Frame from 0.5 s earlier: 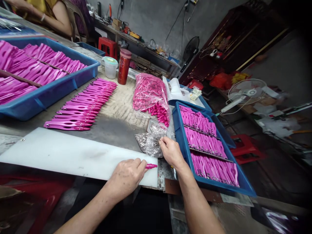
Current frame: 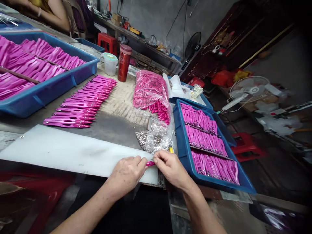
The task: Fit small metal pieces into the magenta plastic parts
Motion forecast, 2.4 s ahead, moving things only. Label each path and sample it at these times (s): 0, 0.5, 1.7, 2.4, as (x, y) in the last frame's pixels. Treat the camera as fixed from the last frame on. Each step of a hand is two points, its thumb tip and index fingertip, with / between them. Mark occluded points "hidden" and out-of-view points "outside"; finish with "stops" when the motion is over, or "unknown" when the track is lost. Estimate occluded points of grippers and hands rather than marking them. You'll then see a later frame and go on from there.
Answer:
right hand: (156, 157)/(157, 164) (155, 164)/(156, 173) (151, 163)/(155, 166) (150, 160)/(151, 169)

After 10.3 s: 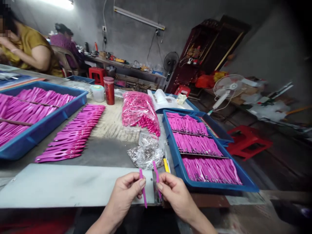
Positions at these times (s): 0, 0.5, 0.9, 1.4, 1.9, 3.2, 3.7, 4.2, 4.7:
magenta plastic arm: (143, 188) (142, 191) (142, 191) (142, 191) (143, 191) (140, 182) (138, 162) stops
magenta plastic arm: (157, 180) (146, 190) (146, 191) (145, 191) (145, 191) (142, 182) (140, 161) (141, 164) (140, 163)
left hand: (148, 180)/(146, 185) (147, 183)/(144, 188) (147, 183)/(145, 190) (147, 183)/(145, 188) (148, 184)/(145, 190) (145, 173)/(143, 181) (142, 161)/(141, 169) stops
right hand: (157, 182)/(161, 190) (145, 193)/(146, 201) (144, 193)/(147, 202) (144, 194)/(145, 201) (144, 194)/(148, 202) (141, 184)/(145, 190) (144, 156)/(141, 155) (141, 156)/(140, 161) (141, 153)/(139, 158)

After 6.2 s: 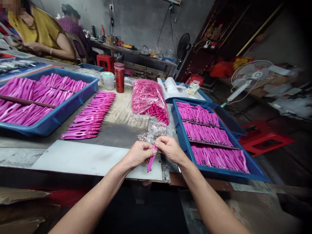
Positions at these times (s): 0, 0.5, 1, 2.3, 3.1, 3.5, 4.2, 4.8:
magenta plastic arm: (152, 158) (151, 159) (151, 159) (149, 149) (145, 143) (142, 141) (146, 144) (154, 155)
magenta plastic arm: (153, 159) (152, 160) (152, 160) (150, 150) (146, 144) (143, 141) (147, 144) (155, 155)
dark pink plastic cap: hidden hidden hidden hidden hidden (150, 112) (156, 136) (166, 155)
left hand: (159, 151)/(153, 157) (159, 152)/(153, 157) (159, 151)/(153, 157) (150, 148)/(152, 148) (144, 144)/(146, 143) (142, 143)/(145, 141) (145, 146)/(148, 143) (153, 157)/(155, 153)
right hand: (154, 142)/(159, 148) (153, 142)/(157, 148) (153, 143)/(157, 149) (152, 142)/(152, 149) (148, 112)/(150, 113) (150, 112)/(149, 112) (156, 137)/(153, 137) (162, 157)/(160, 154)

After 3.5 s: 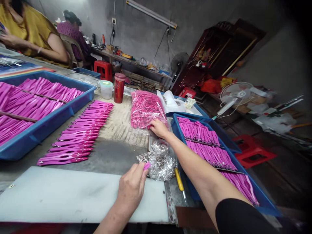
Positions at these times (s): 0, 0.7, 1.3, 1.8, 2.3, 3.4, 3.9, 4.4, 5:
magenta plastic arm: (146, 168) (150, 173) (161, 189) (164, 196) (163, 201) (162, 203) (162, 201) stops
magenta plastic arm: (147, 168) (151, 174) (162, 190) (164, 197) (163, 202) (162, 204) (162, 202) stops
dark pink plastic cap: (151, 127) (163, 164) (176, 191) (177, 197) (172, 201) (170, 205) (169, 201) stops
left hand: (146, 171)/(148, 167) (150, 177)/(152, 171) (160, 193)/(162, 186) (163, 200)/(163, 194) (163, 205)/(162, 206) (162, 207)/(160, 211) (163, 206)/(162, 204) (162, 205)/(161, 203) (162, 203)/(159, 204)
right hand: (151, 127)/(149, 127) (164, 165)/(159, 165) (172, 194)/(169, 189) (173, 200)/(169, 196) (170, 207)/(165, 200) (169, 208)/(162, 204) (170, 204)/(164, 199) (170, 204)/(163, 200) (168, 203)/(161, 200)

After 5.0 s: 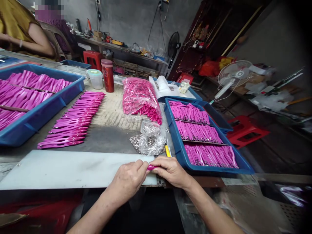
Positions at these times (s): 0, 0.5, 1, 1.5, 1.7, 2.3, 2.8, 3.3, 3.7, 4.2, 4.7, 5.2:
magenta plastic arm: (148, 168) (143, 161) stops
magenta plastic arm: (148, 168) (143, 161) stops
dark pink plastic cap: (152, 168) (149, 160) (147, 159) (147, 159) (147, 159) (147, 159) (147, 158) (146, 158) (146, 158) (144, 160) stops
left hand: (147, 169)/(146, 171) (143, 162)/(141, 165) (140, 161)/(139, 165) (140, 161)/(139, 165) (140, 161)/(139, 164) (140, 161)/(139, 164) (140, 161)/(139, 162) (140, 161)/(139, 162) (140, 161)/(139, 164) (141, 161)/(139, 165) stops
right hand: (153, 169)/(148, 168) (153, 154)/(149, 151) (152, 142)/(150, 144) (151, 140)/(151, 143) (152, 140)/(152, 143) (154, 151)/(156, 157) (152, 165)/(151, 171) (151, 166)/(150, 171) (153, 158)/(153, 163) (148, 156)/(146, 160) (148, 157)/(146, 163) (147, 157)/(146, 164)

